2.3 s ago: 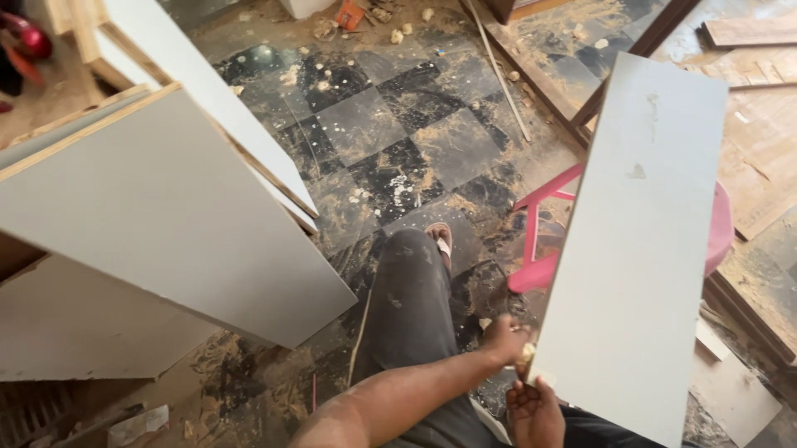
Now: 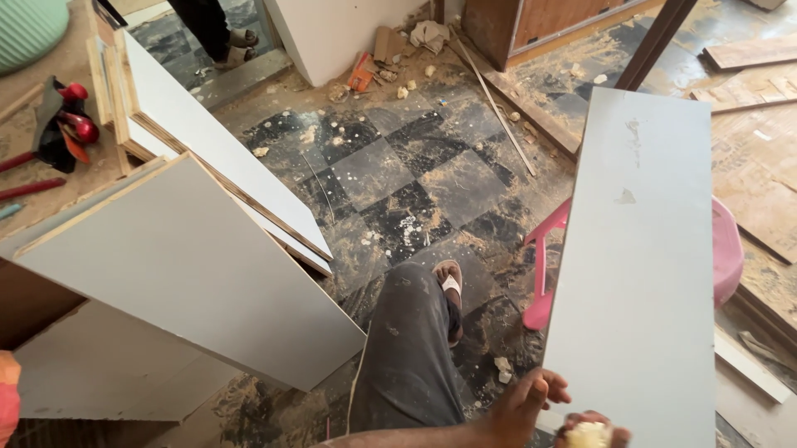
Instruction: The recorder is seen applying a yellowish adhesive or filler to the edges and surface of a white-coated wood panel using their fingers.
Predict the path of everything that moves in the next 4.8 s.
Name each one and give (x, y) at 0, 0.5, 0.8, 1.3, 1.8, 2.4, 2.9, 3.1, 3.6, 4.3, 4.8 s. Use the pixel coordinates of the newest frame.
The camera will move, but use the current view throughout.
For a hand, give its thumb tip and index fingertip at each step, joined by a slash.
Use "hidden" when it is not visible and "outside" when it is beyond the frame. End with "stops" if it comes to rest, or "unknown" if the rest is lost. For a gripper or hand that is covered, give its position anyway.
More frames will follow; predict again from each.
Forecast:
long white-coated wood panel: (640, 268) (635, 268) (629, 266) (640, 260) (634, 265) (628, 255) (626, 262) (623, 260) (624, 262) (627, 264) (632, 259)
yellowish adhesive lump in wrapper: (587, 436) (602, 436) (597, 438) (600, 436) (599, 440) (601, 441) (597, 437) (596, 434) (588, 424) (516, 446) (521, 437)
left hand: (550, 394)/(561, 387) (548, 432)/(553, 418) (549, 438)/(553, 419) (557, 437)/(561, 414) (550, 438)/(561, 413) (538, 431)/(544, 415) (538, 412)/(538, 410) (540, 412)/(542, 410) (520, 403)/(524, 393) (518, 397)/(496, 392) (496, 387)/(487, 392)
right hand: (642, 432)/(596, 423) (644, 429)/(602, 413) (637, 427)/(595, 412) (638, 425)/(597, 410) (637, 428)/(598, 411) (638, 436)/(603, 418) (637, 432)/(601, 414) (636, 431)/(601, 412) (628, 424)/(591, 404) (536, 416)/(507, 424) (543, 413)/(519, 410)

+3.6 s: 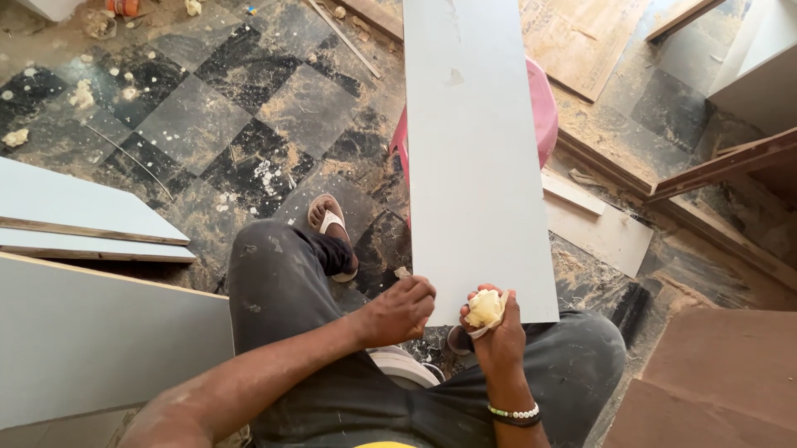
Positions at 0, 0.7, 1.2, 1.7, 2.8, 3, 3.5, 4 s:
long white-coated wood panel: (472, 149) (477, 149) (481, 141) (478, 148) (537, 163) (537, 163) (461, 139) (464, 132)
yellowish adhesive lump in wrapper: (486, 309) (435, 354) (438, 342) (436, 346) (463, 411) (470, 428) (639, 347) hidden
left hand: (425, 320)/(425, 309) (423, 311)/(404, 316) (407, 306)/(400, 313) (405, 286)/(402, 293) (400, 306)/(405, 295) (411, 350)/(432, 316) (419, 236)/(398, 225) (423, 229)/(424, 229)
right hand: (516, 293)/(484, 290) (444, 320)/(423, 338) (449, 313)/(430, 320) (447, 318)/(433, 326) (457, 388)/(446, 373) (477, 386)/(469, 379) (684, 328)/(673, 336) (556, 220)/(556, 220)

